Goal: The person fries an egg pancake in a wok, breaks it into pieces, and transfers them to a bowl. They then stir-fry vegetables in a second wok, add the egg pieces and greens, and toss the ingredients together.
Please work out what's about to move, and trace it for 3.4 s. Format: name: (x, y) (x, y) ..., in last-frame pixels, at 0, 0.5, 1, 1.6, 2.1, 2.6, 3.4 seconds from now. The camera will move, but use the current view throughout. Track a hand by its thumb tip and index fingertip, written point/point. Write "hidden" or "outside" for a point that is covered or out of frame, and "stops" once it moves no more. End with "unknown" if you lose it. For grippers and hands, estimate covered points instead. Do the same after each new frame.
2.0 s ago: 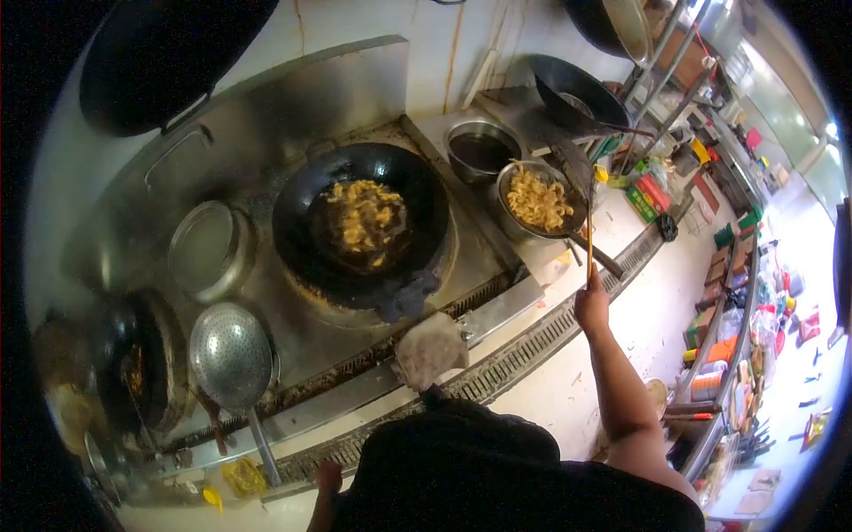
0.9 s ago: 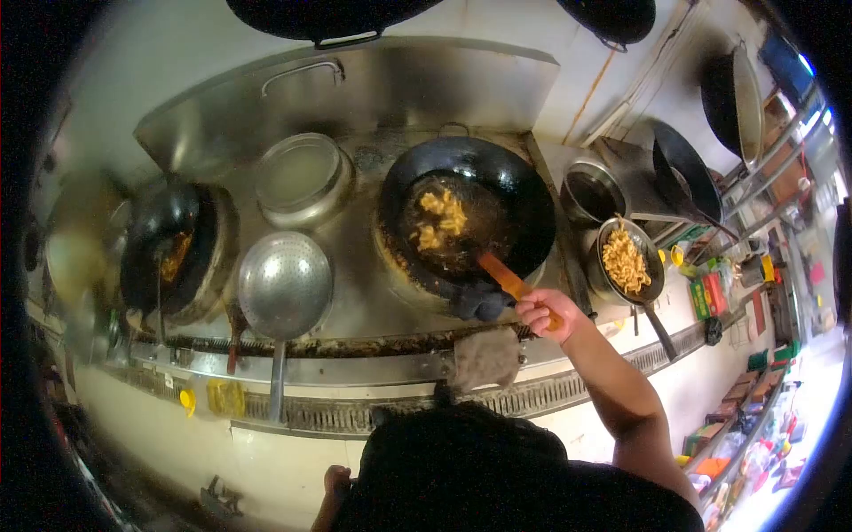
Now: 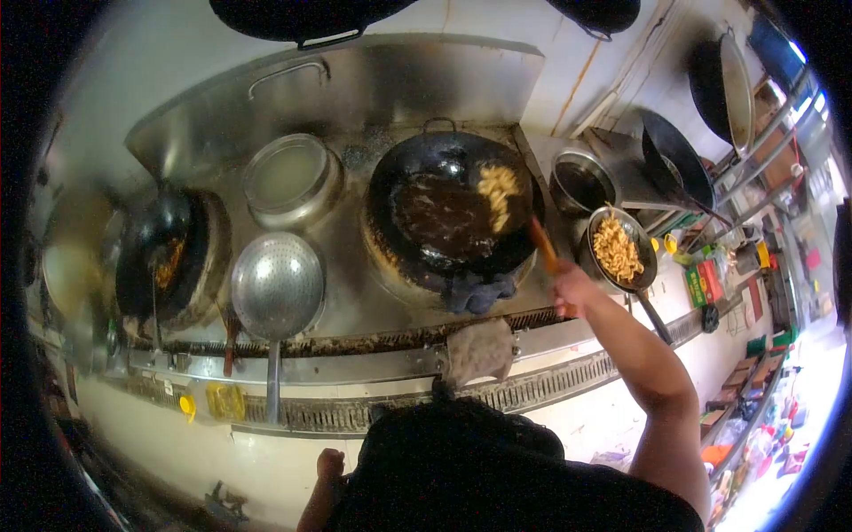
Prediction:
mesh skimmer with wooden handle: (523, 215) (466, 216) (499, 229) (659, 261) (560, 223) (492, 248) (492, 248)
fried egg pieces: (499, 193) (433, 179) (472, 190) (620, 248) stops
left hand: (340, 461)/(338, 460) (346, 458)/(344, 457) (335, 452)/(333, 450) (340, 431)/(339, 430) (341, 437)/(341, 438) (349, 450)/(344, 450) (365, 440)/(361, 440)
right hand: (552, 286)/(550, 272) (521, 283)/(513, 282) (551, 316)/(550, 322) (649, 356)/(659, 329) (593, 333)/(605, 296) (607, 278)/(616, 277) (633, 247)/(633, 250)

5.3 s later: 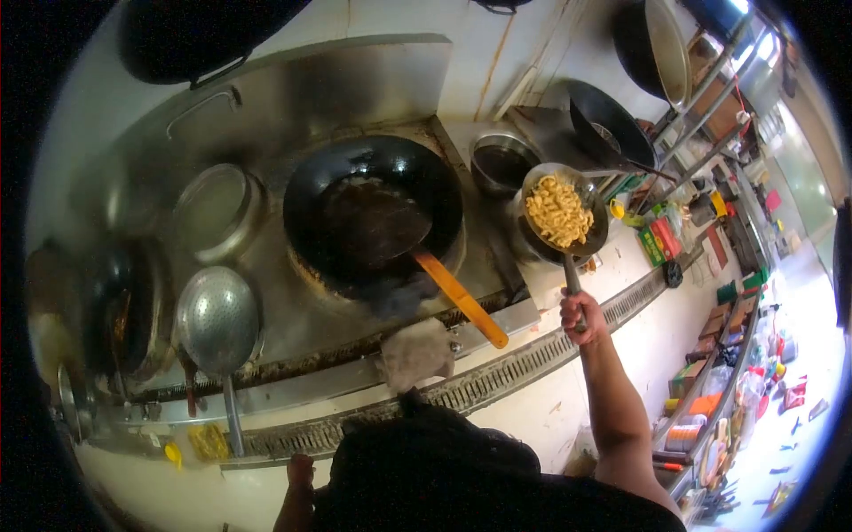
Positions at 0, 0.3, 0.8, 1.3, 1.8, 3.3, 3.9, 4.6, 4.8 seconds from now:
metal strainer with dark handle: (563, 211) (556, 219) (547, 222) (491, 197) (127, 259) (208, 325) stops
fried egg pieces: (558, 210) (549, 218) (539, 219) (425, 220) (66, 319) (73, 347) (65, 344) (73, 352) (71, 339)
long metal spatula: (116, 354) (116, 354) (116, 354) (116, 354) (101, 360) (101, 345) (93, 358) (96, 383) (96, 373)
black wok: (117, 307) (117, 307) (117, 307) (117, 307) (117, 307) (117, 307) (115, 310) (101, 334) (109, 348)
small beige cloth: hidden hidden hidden (107, 384) (107, 384) (107, 384) (116, 380) (97, 400) (122, 431)
left hand: (314, 467)/(311, 464) (316, 468)/(311, 463) (307, 465)/(305, 464) (157, 440)/(168, 438) (105, 396)/(105, 395) (113, 404)/(112, 397) (113, 377)/(115, 375) (94, 392)/(95, 397) (117, 427)/(118, 421)
right hand: (579, 291)/(573, 289) (574, 290)/(573, 291) (570, 287)/(573, 294) (551, 323)/(553, 332) (145, 379)/(146, 369) (143, 416)/(143, 400) (100, 422)/(101, 401) (97, 429)/(96, 401) (105, 430)/(100, 402)

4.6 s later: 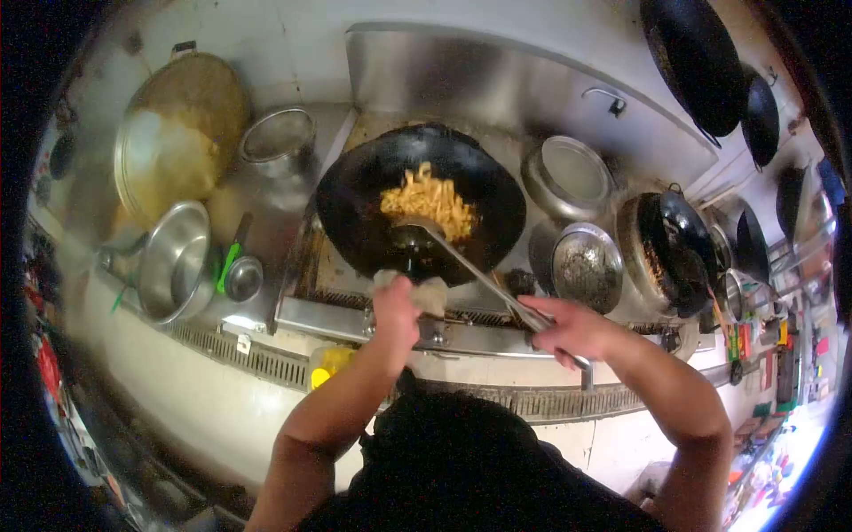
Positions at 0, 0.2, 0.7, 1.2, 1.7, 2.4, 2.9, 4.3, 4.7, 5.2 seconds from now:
fried egg pieces: (427, 202) (421, 183) (417, 188) (432, 191) (424, 207) (425, 200) (428, 208) (432, 185) (434, 176) (427, 187)
long metal spatula: (477, 271) (467, 257) (460, 262) (475, 261) (474, 266) (475, 261) (477, 267) (473, 251) stops
black wok: (421, 207) (416, 230) (410, 238) (415, 224) (417, 209) (410, 229) (417, 211) (412, 234) (413, 234) (412, 223)
small beige cloth: (414, 293) (417, 350) (416, 366) (412, 321) (406, 296) (401, 332) (404, 298) (411, 357) (411, 359) (409, 323)
left hand: (406, 278)/(405, 287) (411, 342)/(402, 334) (407, 347)/(400, 341) (399, 314)/(392, 308) (396, 286)/(393, 289) (390, 320)/(380, 310) (396, 292)/(388, 291) (403, 346)/(395, 336) (405, 347)/(399, 336) (397, 311)/(394, 309)

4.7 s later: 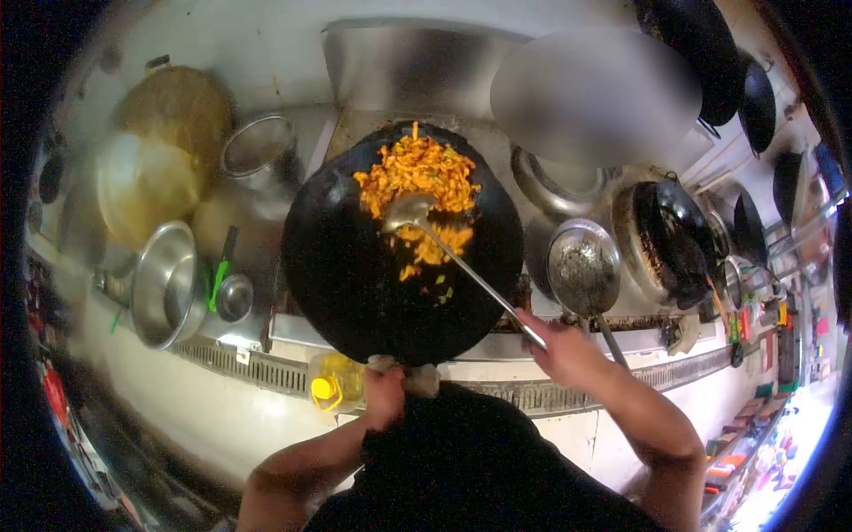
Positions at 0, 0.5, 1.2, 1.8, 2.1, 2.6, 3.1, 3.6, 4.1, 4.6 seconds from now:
fried egg pieces: (418, 188) (411, 201) (416, 191) (405, 218) (408, 204) (411, 215) (404, 208) (411, 192) (409, 194) (407, 204)
black wok: (402, 245) (400, 233) (402, 240) (400, 216) (396, 238) (400, 219) (401, 214) (397, 234) (396, 242) (400, 218)
small beige cloth: (407, 376) (402, 343) (409, 365) (395, 310) (401, 355) (396, 315) (403, 322) (403, 358) (400, 366) (396, 324)
left hand: (400, 365)/(394, 354) (389, 332)/(386, 329) (400, 353)/(393, 343) (389, 311)/(381, 302) (390, 349)/(378, 338) (382, 304)/(375, 303) (392, 318)/(384, 312) (396, 353)/(389, 345) (388, 354)/(385, 344) (383, 316)/(375, 310)

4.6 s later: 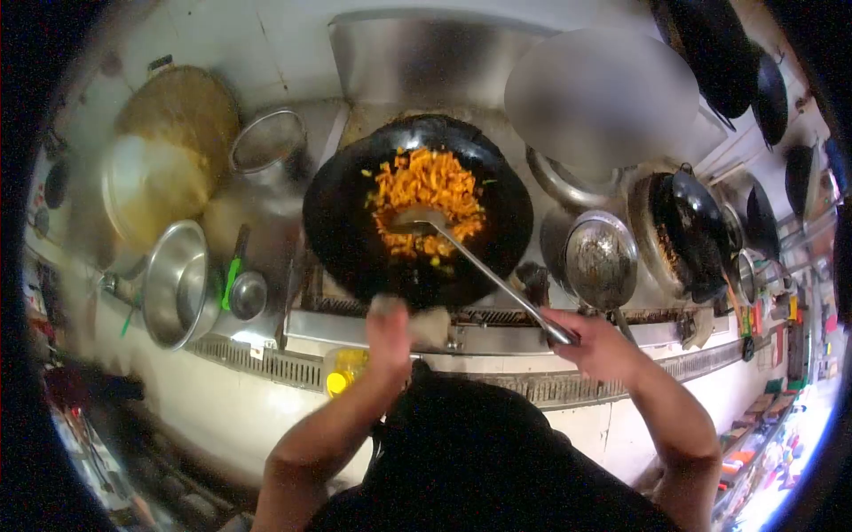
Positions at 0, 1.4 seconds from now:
small beige cloth: (415, 322) (418, 346)
left hand: (402, 314)/(394, 308) (412, 342)/(397, 332)
right hand: (560, 345)/(549, 303) (542, 339)/(535, 301)

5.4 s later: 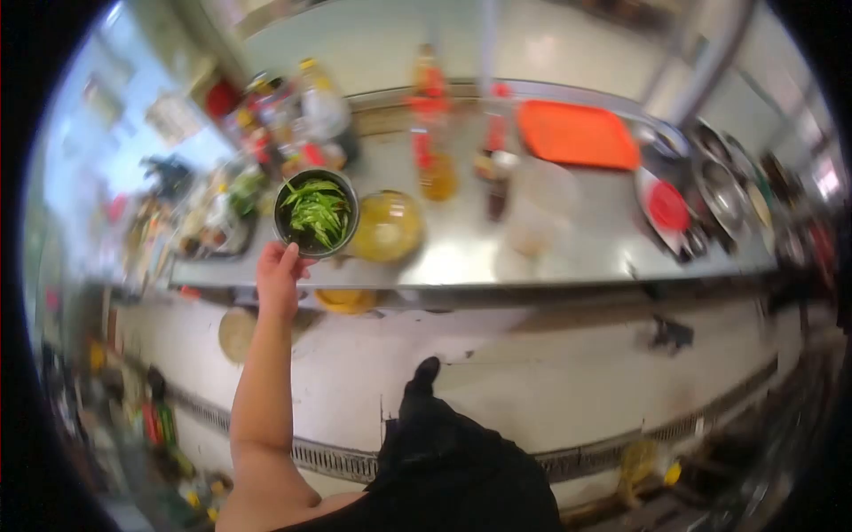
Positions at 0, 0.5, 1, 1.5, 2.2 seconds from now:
small steel bowl: (317, 213) (738, 529) hidden outside (723, 512)
sliced green peppers and carrots: (315, 213) (738, 517) outside stops
left hand: (323, 251)/(319, 257) (738, 523)/(738, 519) unknown

